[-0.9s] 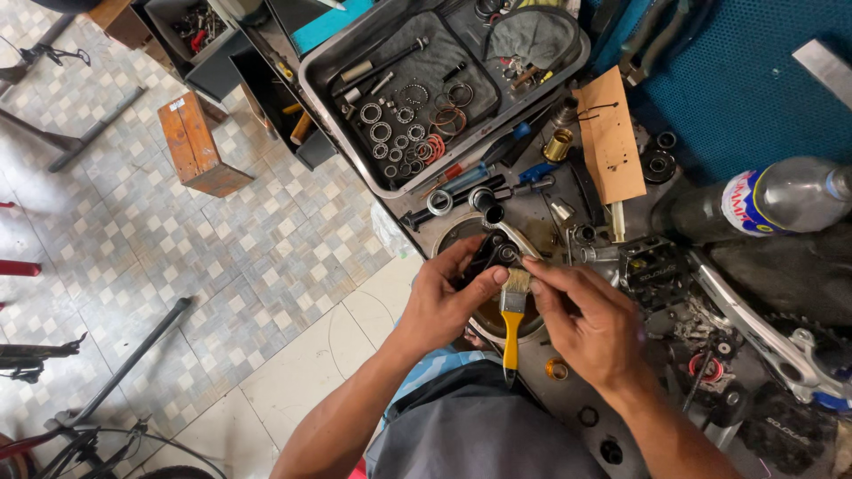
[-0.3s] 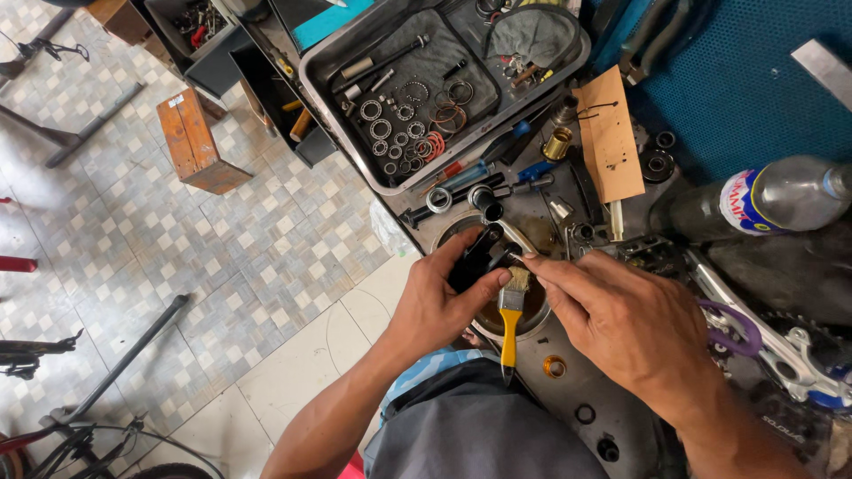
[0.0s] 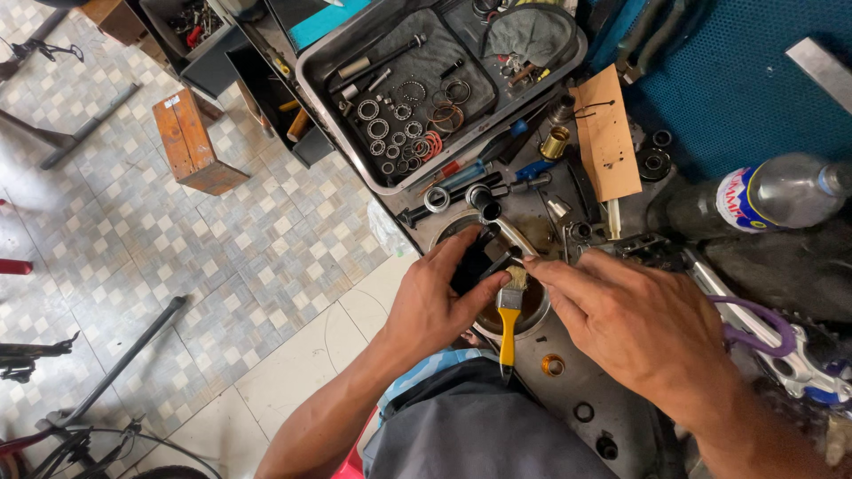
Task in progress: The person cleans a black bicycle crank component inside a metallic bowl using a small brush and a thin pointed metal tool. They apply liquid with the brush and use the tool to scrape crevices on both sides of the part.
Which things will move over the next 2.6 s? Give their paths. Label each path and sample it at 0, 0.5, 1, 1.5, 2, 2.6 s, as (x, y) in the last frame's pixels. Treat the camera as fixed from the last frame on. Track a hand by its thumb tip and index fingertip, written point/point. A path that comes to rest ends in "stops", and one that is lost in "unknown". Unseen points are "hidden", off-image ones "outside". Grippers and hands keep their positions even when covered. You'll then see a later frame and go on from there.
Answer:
thin pointed metal tool with purple loop handles: (655, 301) (619, 316) (596, 308) (637, 320) (647, 323) (625, 312)
left hand: (506, 280)/(479, 225) (502, 278)/(471, 227) (507, 280)/(498, 250) (509, 286)/(497, 245) (511, 288)/(488, 247) (501, 279)/(470, 237)
right hand: (545, 293)/(533, 256) (540, 299)/(523, 265) (534, 290)/(521, 264) (564, 300)/(554, 271) (554, 304)/(541, 271) (537, 287)/(523, 260)

